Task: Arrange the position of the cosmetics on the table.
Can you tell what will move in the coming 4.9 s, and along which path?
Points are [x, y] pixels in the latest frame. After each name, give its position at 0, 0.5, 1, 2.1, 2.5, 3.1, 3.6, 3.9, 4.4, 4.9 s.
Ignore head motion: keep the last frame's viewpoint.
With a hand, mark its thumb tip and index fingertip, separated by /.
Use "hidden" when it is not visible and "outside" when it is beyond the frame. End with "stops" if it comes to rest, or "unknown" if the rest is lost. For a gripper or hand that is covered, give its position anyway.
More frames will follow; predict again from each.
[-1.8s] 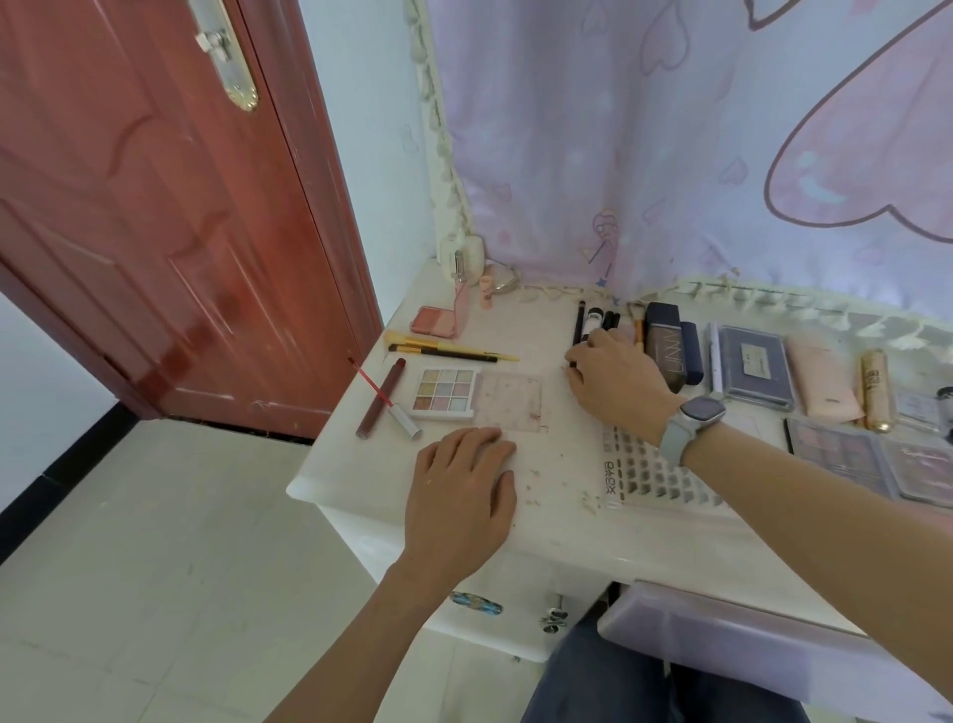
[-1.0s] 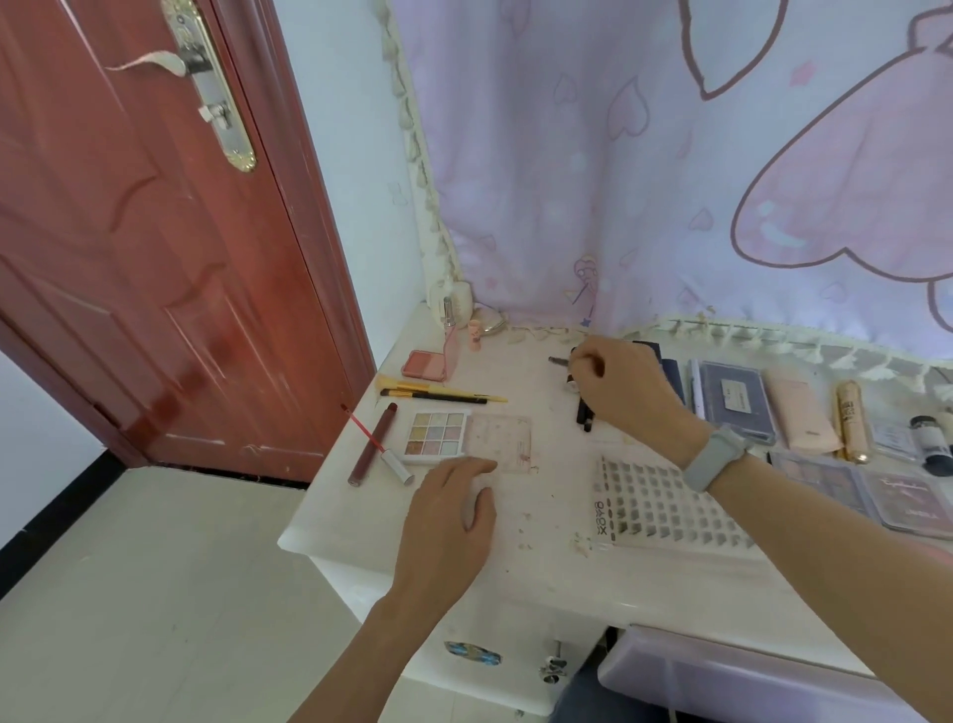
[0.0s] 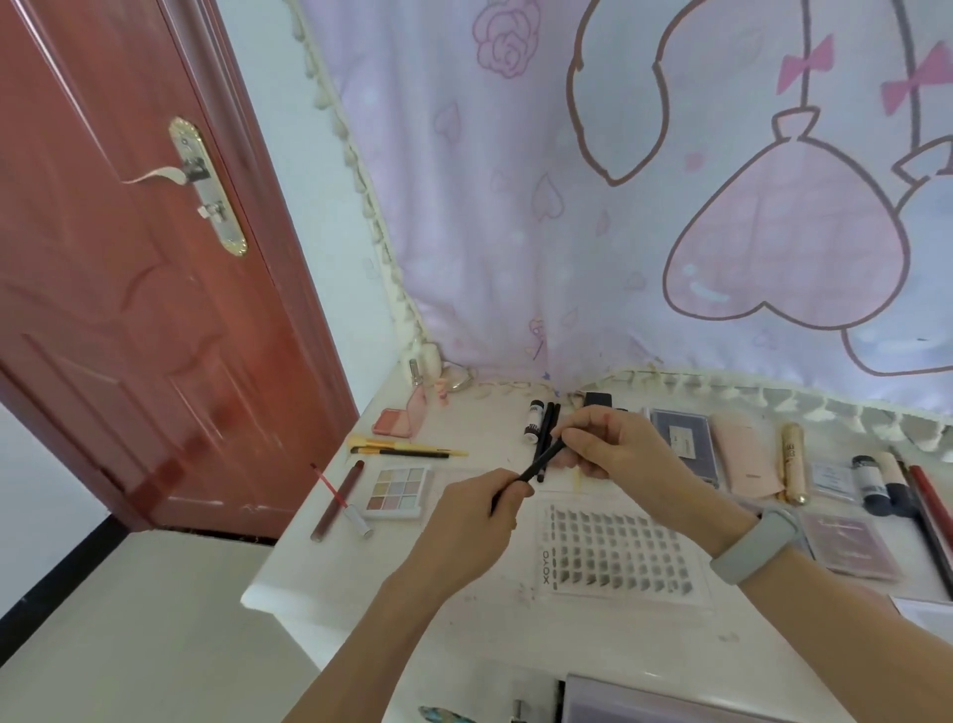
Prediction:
slim black eyeliner pencil: [536, 464] [617, 421] [656, 406] [483, 416] [492, 423] [487, 397] [481, 411] [477, 418] stops
white lip tint bottle: [533, 420] [533, 420] [533, 420] [533, 420] [533, 420] [533, 420] [575, 404] [569, 409] [547, 429] [518, 446]
left hand: [519, 480]/[538, 493] [610, 430]/[635, 442] [652, 406]/[664, 416] [481, 408]/[470, 402] [498, 406]/[489, 390] [496, 408]/[498, 395] [493, 393]/[494, 392] [542, 405]/[549, 391] [533, 426]/[523, 438] [495, 428]/[506, 476]
right hand: [561, 430]/[550, 435] [645, 393]/[640, 396] [683, 386]/[678, 389] [504, 411]/[511, 403] [518, 418]/[516, 390] [525, 411]/[535, 382] [549, 412]/[563, 395] [569, 395]/[571, 396] [561, 388]/[567, 418] [550, 428]/[528, 403]

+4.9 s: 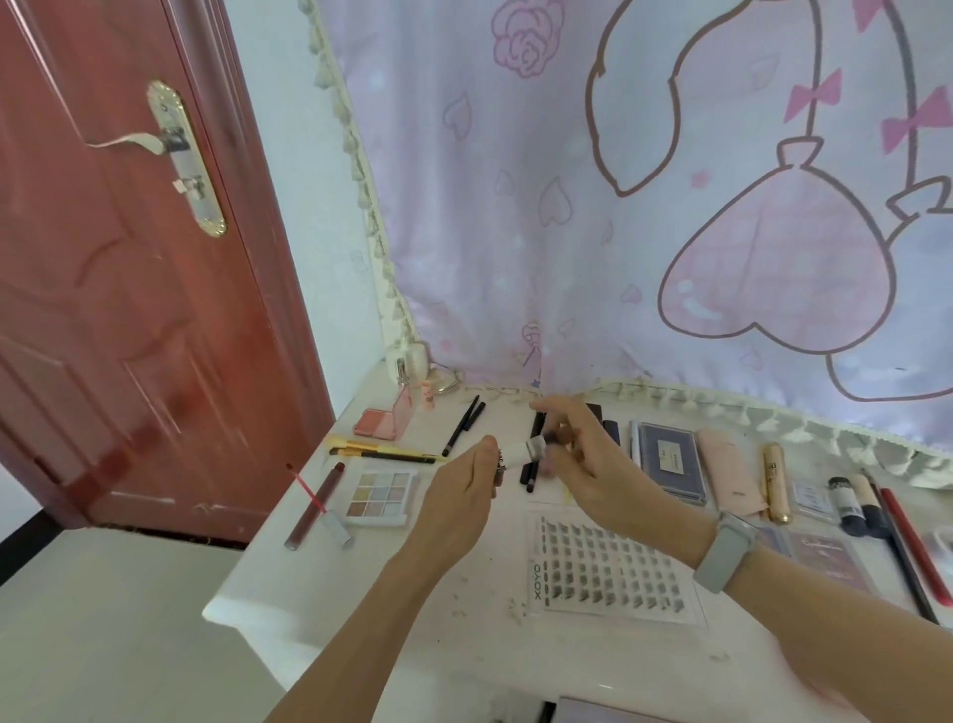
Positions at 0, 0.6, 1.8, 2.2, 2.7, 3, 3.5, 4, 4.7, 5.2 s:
white lip tint bottle: [514, 455] [499, 456] [475, 457] [414, 521] [363, 547] stops
black lip tint cap with red applicator: hidden hidden [513, 439] [466, 511] [391, 545] stops
thick black makeup pen: [532, 444] [532, 444] [532, 444] [532, 444] [532, 444] [532, 444] [526, 447] [565, 414] [563, 442] [536, 428]
left hand: [491, 435]/[499, 485] [486, 434]/[497, 471] [482, 456]/[482, 443] [418, 525]/[422, 507] [370, 552]/[371, 538] [370, 543]/[362, 491] [531, 508]/[535, 477] [540, 460]/[525, 430] [550, 450]/[550, 435] [470, 428]/[465, 419]
right hand: [548, 438]/[528, 411] [529, 426]/[519, 448] [505, 450]/[509, 440] [459, 522]/[454, 509] [389, 546]/[389, 531] [410, 533]/[405, 500] [526, 460]/[511, 463] [568, 396]/[573, 387] [576, 403]/[568, 416] [564, 400]/[558, 399]

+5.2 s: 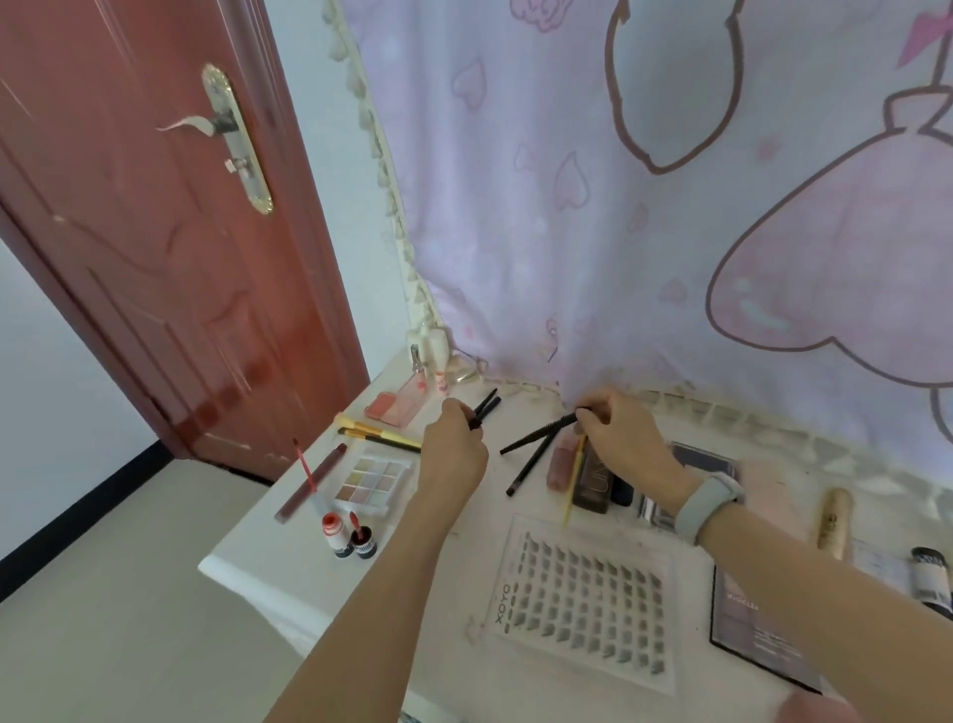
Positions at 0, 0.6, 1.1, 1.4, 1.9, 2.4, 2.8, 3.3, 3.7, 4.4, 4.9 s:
thick black makeup pen: [539, 434] [514, 408] [511, 417] [509, 429] [535, 389] [494, 403] [494, 409] [479, 421] stops
long black makeup pencil: [532, 464] [532, 464] [532, 464] [532, 464] [532, 464] [532, 464] [522, 478] [521, 389] [545, 421] [547, 435] [492, 437]
left hand: [471, 425]/[470, 414] [496, 405]/[489, 403] [495, 418]/[496, 426] [495, 415]/[495, 426] [475, 401]/[469, 400] [484, 402]/[479, 406] [478, 421]/[478, 413] [459, 406]/[465, 387] [525, 448]/[543, 452] [525, 462]/[515, 433] [445, 417]/[437, 393]
right hand: [577, 406]/[570, 404] [550, 397]/[533, 394] [534, 409]/[513, 394] [526, 412]/[516, 409] [541, 403]/[534, 390] [540, 408]/[524, 408] [527, 443]/[508, 438] [521, 404]/[518, 399] [559, 388]/[553, 397] [595, 392]/[593, 394] [502, 438]/[496, 420]

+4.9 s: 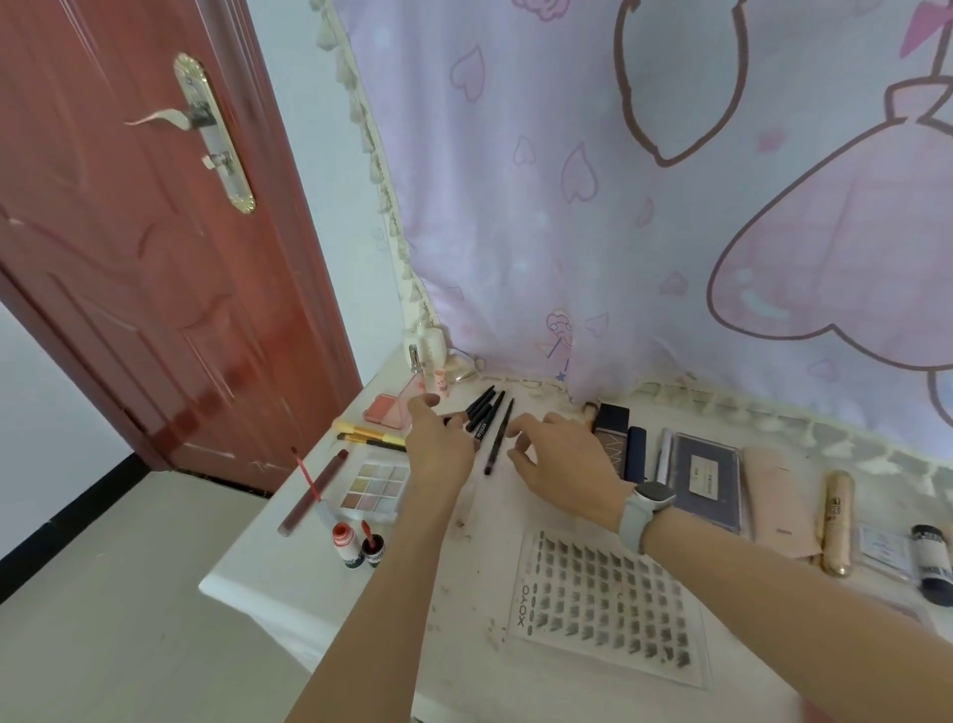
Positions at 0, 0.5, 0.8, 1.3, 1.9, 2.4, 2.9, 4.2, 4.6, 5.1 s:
long black makeup pencil: [499, 437] [503, 423] [505, 414] [509, 400] [484, 432] stops
pink lip gloss tube: [568, 462] [567, 460] [568, 456] [564, 452] [550, 459] [535, 462] [531, 459] [483, 386] [510, 387] [525, 393]
pink lip gloss cap with wand: hidden hidden hidden hidden hidden hidden hidden [595, 383] [545, 400] [547, 396]
left hand: [450, 419]/[440, 394] [499, 426]/[512, 395] [509, 416]/[517, 399] [502, 414]/[510, 402] [554, 470]/[547, 452] [531, 455]/[541, 474] [527, 458]/[529, 467] [486, 384]/[489, 400] [510, 394]/[516, 404] [524, 393]/[531, 385]
right hand: [509, 438]/[501, 419] [561, 433]/[555, 418] [550, 456]/[546, 416] [547, 446]/[539, 414] [548, 411]/[561, 448] [535, 433]/[524, 431] [546, 433]/[543, 445] [591, 393]/[585, 381] [535, 398]/[541, 400] [541, 394]/[544, 391]

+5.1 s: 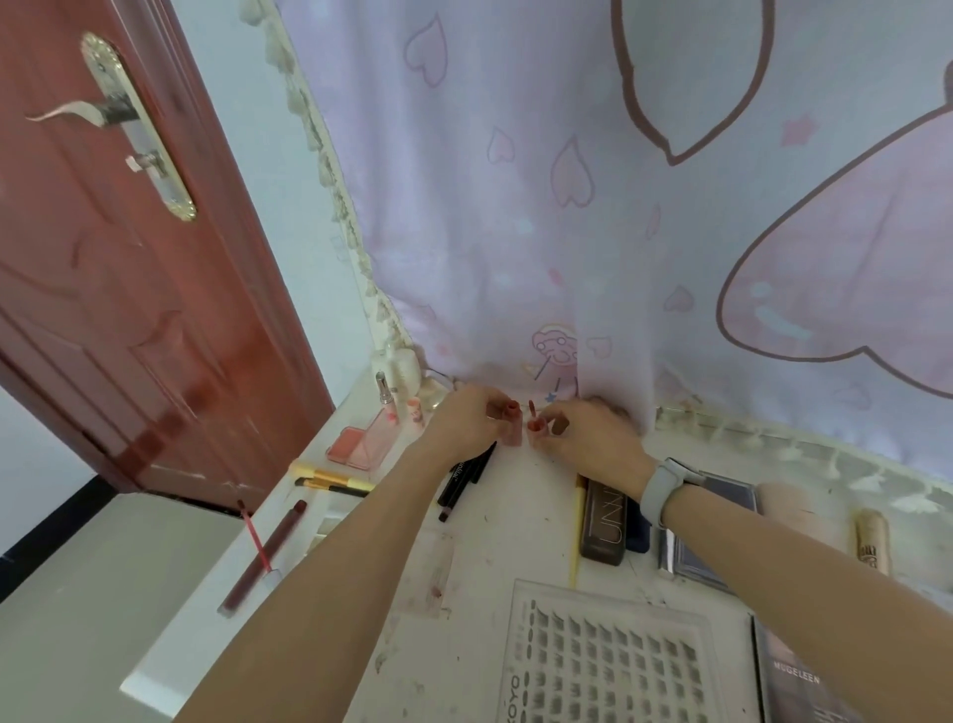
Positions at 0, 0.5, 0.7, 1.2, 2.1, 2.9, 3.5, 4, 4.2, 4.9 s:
yellow-handled makeup brush: [576, 531] [576, 531] [576, 531] [583, 484] [494, 507] [335, 473] [332, 498] [354, 505] stops
brown foundation bottle: [603, 523] [603, 523] [603, 523] [603, 523] [603, 523] [603, 523] [603, 523] [603, 523] [603, 523] [610, 504]
left hand: [509, 423]/[517, 412] [514, 418]/[508, 413] [503, 409]/[501, 376] [504, 520]/[504, 481] [432, 536]/[385, 457] [191, 583]/[181, 543] [192, 590]/[215, 598] [176, 592]/[195, 562] [217, 556]/[229, 514] [551, 533]/[549, 541]
right hand: [529, 424]/[532, 418] [534, 431]/[549, 426] [569, 440]/[560, 420] [587, 532]/[558, 525] [573, 473]/[582, 477] [394, 466]/[401, 469] [389, 485]/[388, 489] [445, 471]/[434, 467] [553, 454]/[556, 435] [581, 438]/[607, 433]

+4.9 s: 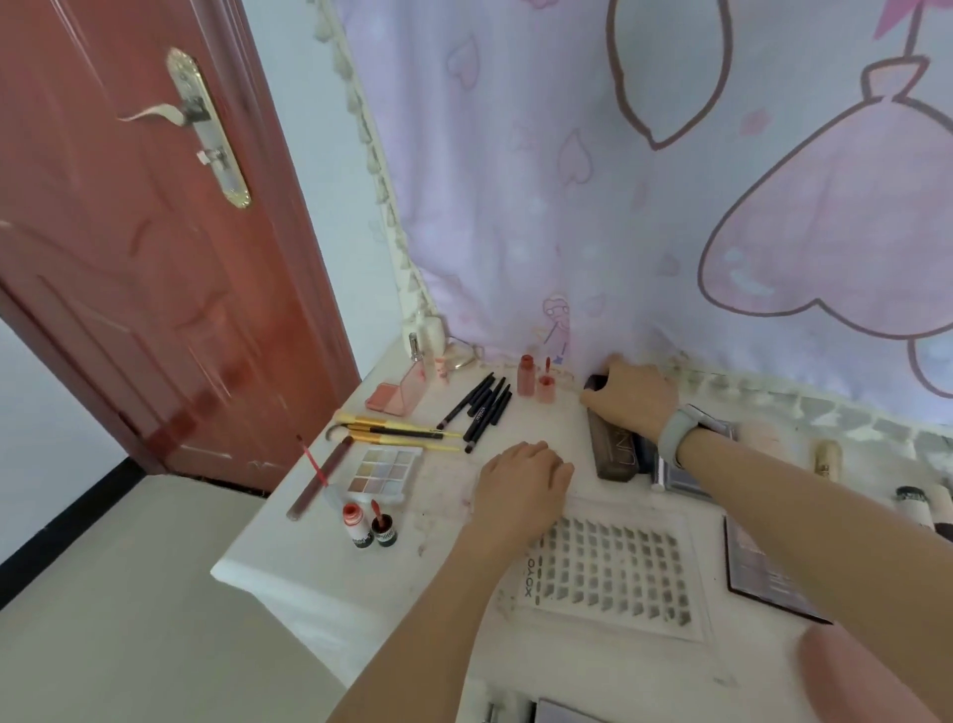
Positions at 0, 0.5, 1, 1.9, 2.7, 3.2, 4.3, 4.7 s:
brown foundation bottle: [610, 440] [624, 431] [621, 396] [551, 408] [591, 368] stops
navy blue makeup stick: [645, 455] [645, 455] [645, 455] [645, 455] [645, 455] [630, 432] [614, 444] [636, 400]
left hand: [561, 459]/[558, 471] [615, 431]/[610, 404] [639, 386]/[622, 392] [571, 410]/[553, 374] [606, 378]/[578, 340] [588, 374]/[570, 341] [608, 457]/[603, 423] [531, 414]/[522, 397]
right hand: [586, 387]/[608, 383] [635, 365]/[634, 356] [618, 331]/[618, 344] [621, 413]/[622, 384] [615, 396]/[619, 364] [644, 395]/[628, 371] [627, 433]/[619, 417] [640, 400]/[616, 402]

